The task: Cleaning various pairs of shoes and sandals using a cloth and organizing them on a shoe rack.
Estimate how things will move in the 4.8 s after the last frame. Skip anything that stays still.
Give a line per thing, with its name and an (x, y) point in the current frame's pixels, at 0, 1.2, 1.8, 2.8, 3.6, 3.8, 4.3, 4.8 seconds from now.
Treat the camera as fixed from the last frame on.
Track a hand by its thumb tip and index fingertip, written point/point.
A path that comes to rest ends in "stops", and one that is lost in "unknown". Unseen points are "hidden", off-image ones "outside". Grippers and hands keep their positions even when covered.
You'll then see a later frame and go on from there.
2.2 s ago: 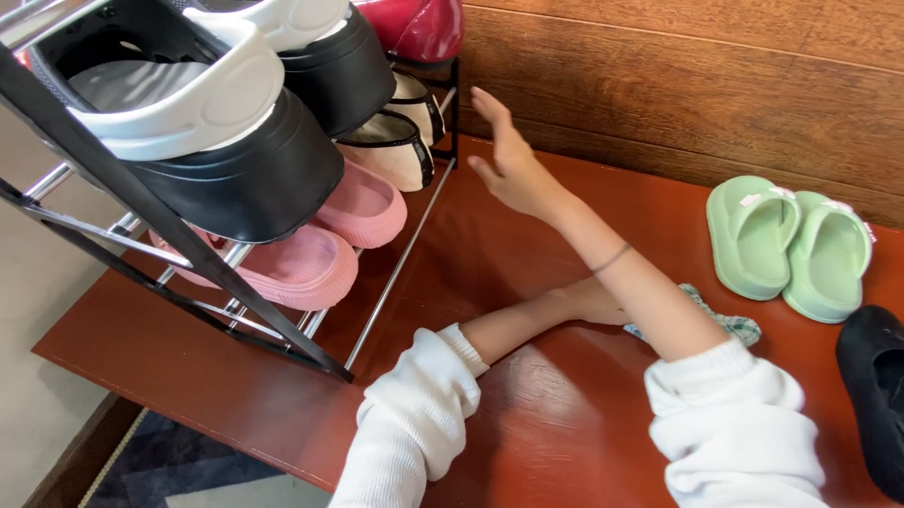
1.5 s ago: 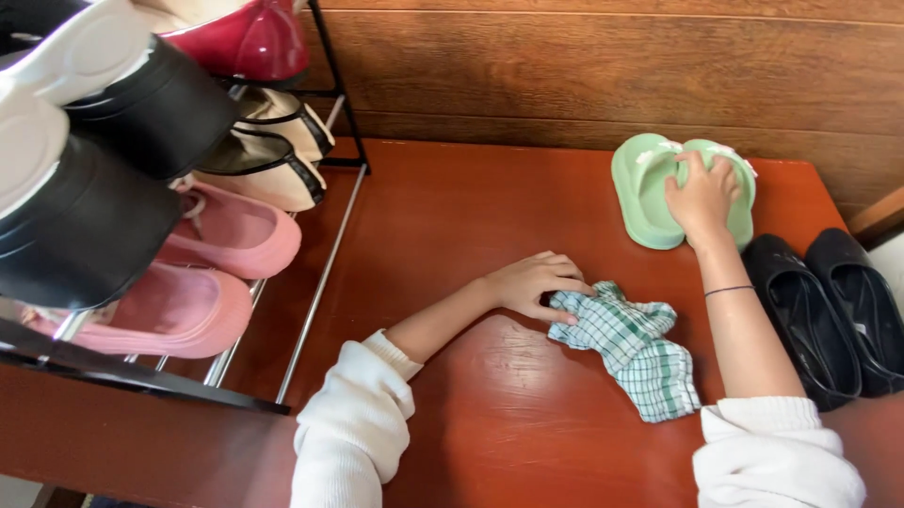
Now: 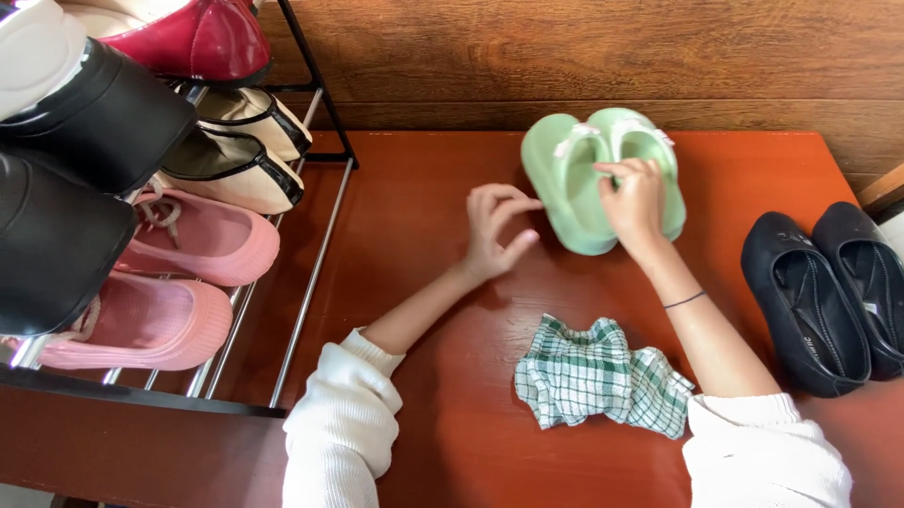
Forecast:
mint green flip-flop: (568, 183) (495, 266) (484, 290) stops
mint green flip-flop: (643, 172) (557, 229) stops
green and white plaid cloth: (600, 377) (600, 377) (583, 401) (534, 345) (521, 323) (536, 341) (538, 361) (528, 344)
left hand: (535, 239)/(542, 211) (491, 229)/(494, 209) (496, 257)/(505, 242) (512, 224)/(515, 221) stops
right hand: (607, 180)/(598, 168) (528, 332)/(528, 306) (544, 385)/(507, 336) (507, 343)/(494, 302) (492, 278)/(484, 271) (498, 298)/(487, 290) (515, 359)/(493, 335) (512, 331)/(482, 302)

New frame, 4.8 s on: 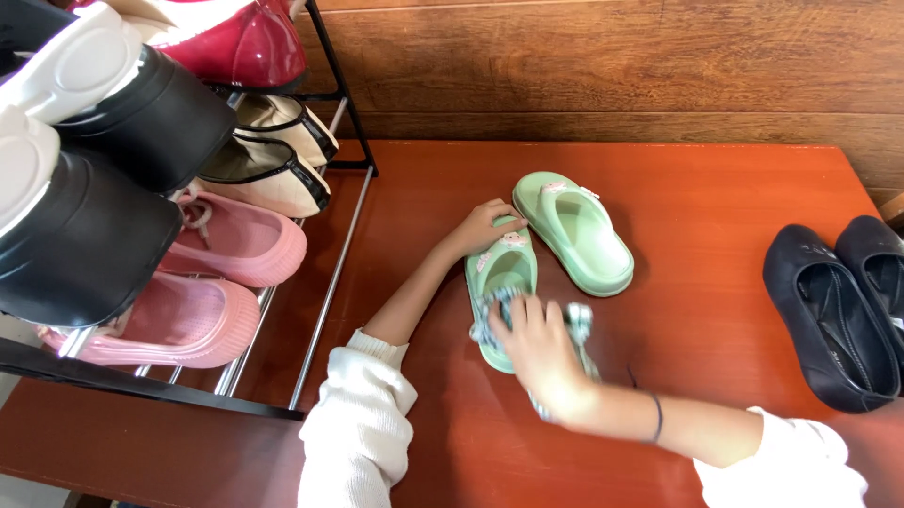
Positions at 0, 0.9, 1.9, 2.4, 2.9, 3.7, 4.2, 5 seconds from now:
green and white plaid cloth: (544, 341) (551, 315) (577, 392) (572, 344) (592, 422) (505, 367) (507, 394) (530, 414)
left hand: (526, 221)/(523, 223) (514, 205)/(519, 227) (524, 223)/(509, 229) stops
right hand: (526, 331)/(496, 301) (536, 289)/(536, 249) (544, 346)/(539, 316) (551, 294)/(545, 269) (554, 361)/(546, 344) (505, 378)/(455, 353) (496, 383)/(460, 341) (504, 405)/(484, 364)

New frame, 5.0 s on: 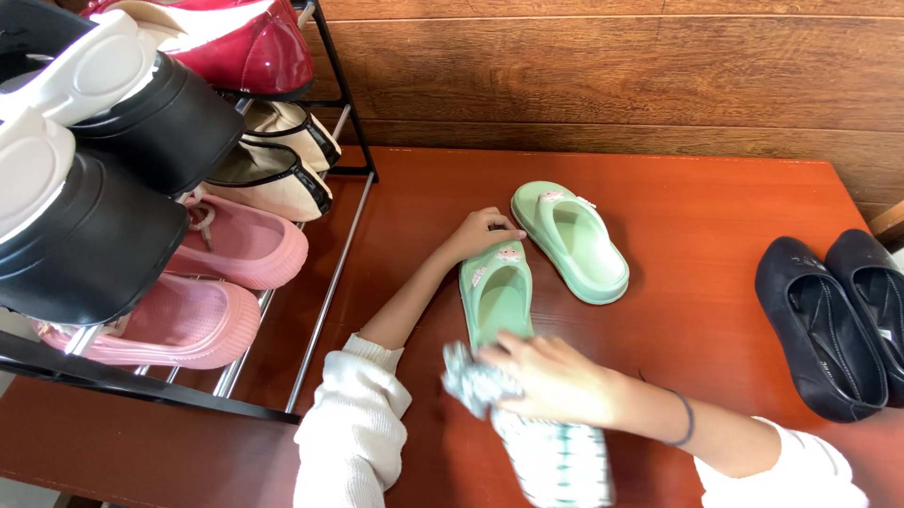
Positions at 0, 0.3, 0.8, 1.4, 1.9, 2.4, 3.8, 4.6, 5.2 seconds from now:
mint green flip-flop: (497, 299) (494, 279) (504, 308) (508, 301) (507, 304) stops
green and white plaid cloth: (530, 423) (483, 384) (483, 384) (440, 329) (461, 266) (473, 252) (470, 250) (452, 282) (449, 274)
left hand: (525, 234)/(516, 238) (519, 223)/(514, 225) (511, 264)/(497, 266) (489, 329)/(495, 316) (472, 235)/(479, 203) (513, 234)/(510, 208) (500, 238)/(518, 232) (470, 234)/(455, 250) (473, 232)/(453, 241)
right hand: (504, 414)/(484, 372) (466, 344)/(478, 300) (518, 285)/(507, 245) (532, 283)/(521, 238) (530, 281)/(521, 236) (520, 288)/(522, 250) (519, 284)/(521, 249) (522, 283)/(507, 248) (523, 284)/(508, 247)

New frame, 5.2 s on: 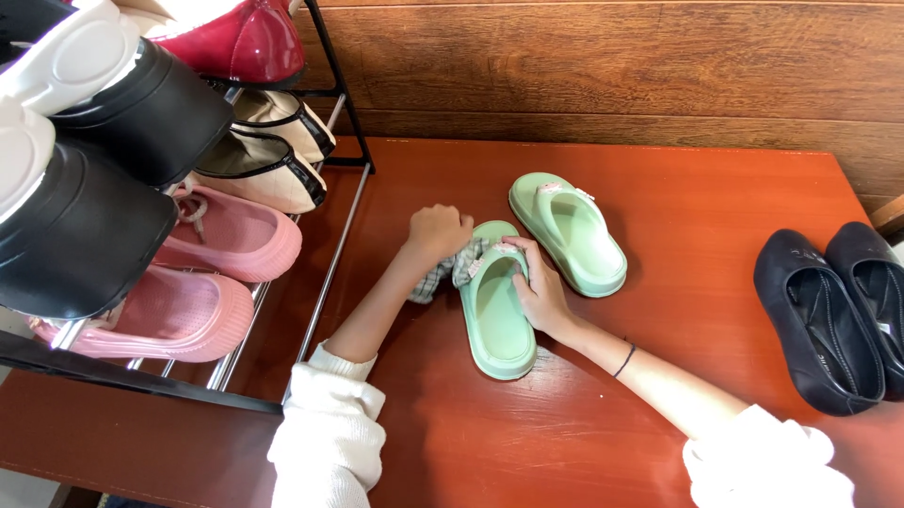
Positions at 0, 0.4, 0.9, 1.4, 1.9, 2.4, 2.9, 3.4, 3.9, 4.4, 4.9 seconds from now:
mint green flip-flop: (499, 301) (497, 300) (498, 299) (492, 310) (492, 310) (495, 301) (507, 247) (581, 168) (578, 211) (553, 156) (484, 116)
green and white plaid cloth: (446, 268) (448, 268) (429, 260) (529, 273) (607, 222) (603, 220) (584, 222) (594, 232) (770, 125) (609, 155) (449, 263)
left hand: (470, 225)/(451, 234) (469, 218)/(454, 230) (452, 225)/(430, 232) (536, 227)/(518, 211) (533, 268)/(504, 284) (545, 310)/(510, 275) (529, 262)/(519, 216) (567, 245)/(580, 193) (555, 245)/(600, 204) (524, 159)/(555, 105) (462, 102)/(484, 46)
right hand: (521, 278)/(506, 240) (520, 277)/(505, 239) (516, 275)/(506, 238) (494, 326)/(554, 245) (567, 260)/(589, 213) (564, 260)/(589, 204) (564, 268)/(593, 205) (573, 231)/(605, 214) (790, 111)/(803, 89) (624, 176)/(640, 137) (434, 346)/(417, 269)

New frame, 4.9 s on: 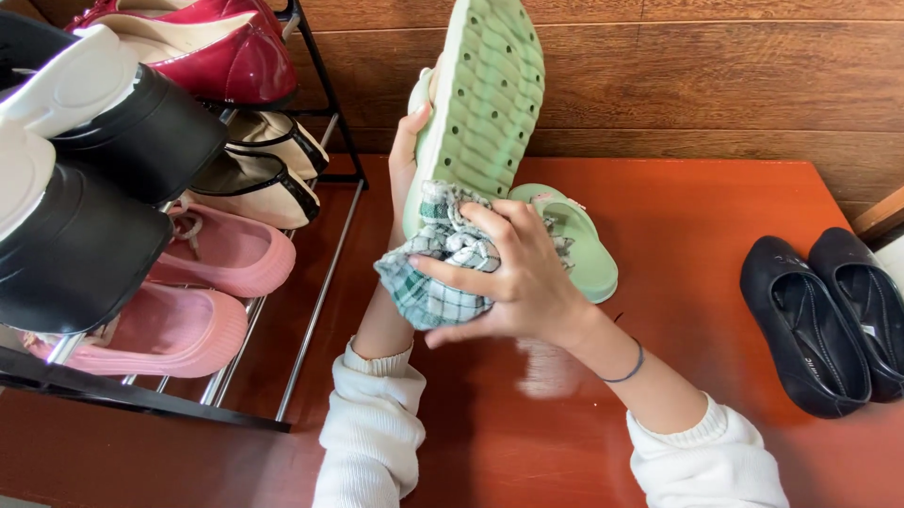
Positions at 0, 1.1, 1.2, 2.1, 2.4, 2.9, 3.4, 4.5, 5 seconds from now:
mint green flip-flop: (473, 124) (553, 205) (543, 199) (465, 132) (505, 146) (550, 174) (603, 198) (403, 107) (467, 105)
green and white plaid cloth: (445, 264) (652, 125) (638, 132) (475, 262) (528, 223) (662, 145) (730, 97) (501, 244) (511, 218)
left hand: (454, 112)/(473, 60) (559, 181)/(588, 131) (553, 175)/(582, 124) (448, 124)/(483, 86) (468, 137)/(513, 108) (501, 174)/(527, 99) (580, 238)/(618, 179) (409, 127)/(379, 64) (484, 146)/(447, 75)
right hand: (432, 344)/(415, 269) (654, 98)/(686, 71) (650, 99)/(680, 61) (462, 314)/(449, 280) (503, 249)/(509, 231) (635, 153)/(646, 128) (717, 117)/(726, 97) (476, 303)/(471, 277) (479, 236)/(493, 218)

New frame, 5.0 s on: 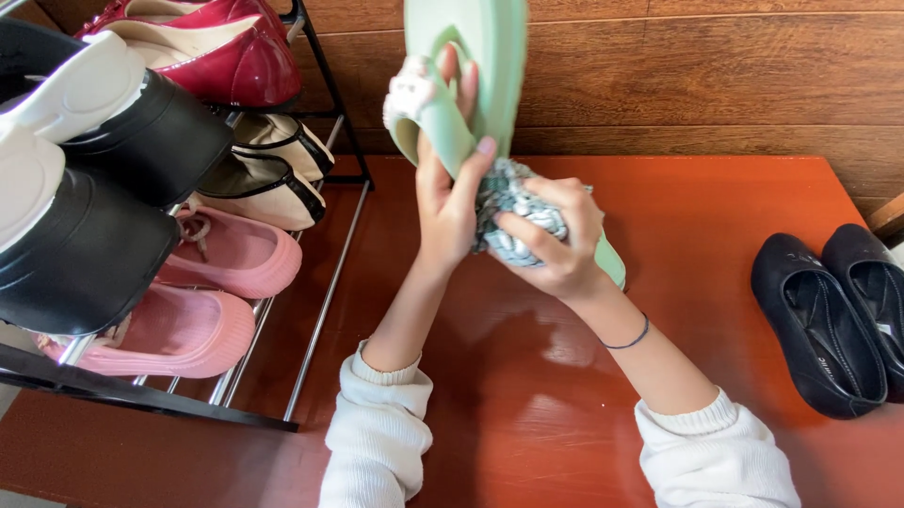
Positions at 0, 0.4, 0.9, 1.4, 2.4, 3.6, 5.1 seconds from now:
mint green flip-flop: (469, 99) (584, 147) (553, 226) (545, 217) (455, 154) (495, 145) (476, 147)
green and white plaid cloth: (516, 214) (673, 141) (697, 149) (717, 166) (498, 218) (532, 245) (490, 276)
left hand: (487, 141)/(449, 70) (583, 194)/(597, 130) (552, 201)/(533, 226) (521, 164)/(585, 163) (416, 133)/(432, 128) (459, 127)/(469, 79) (429, 134)/(462, 79)
right hand: (483, 232)/(497, 214) (640, 134)/(664, 125) (702, 97)/(696, 96) (721, 116)/(709, 112) (489, 247)/(488, 226) (499, 243)/(506, 231) (464, 301)/(465, 284)

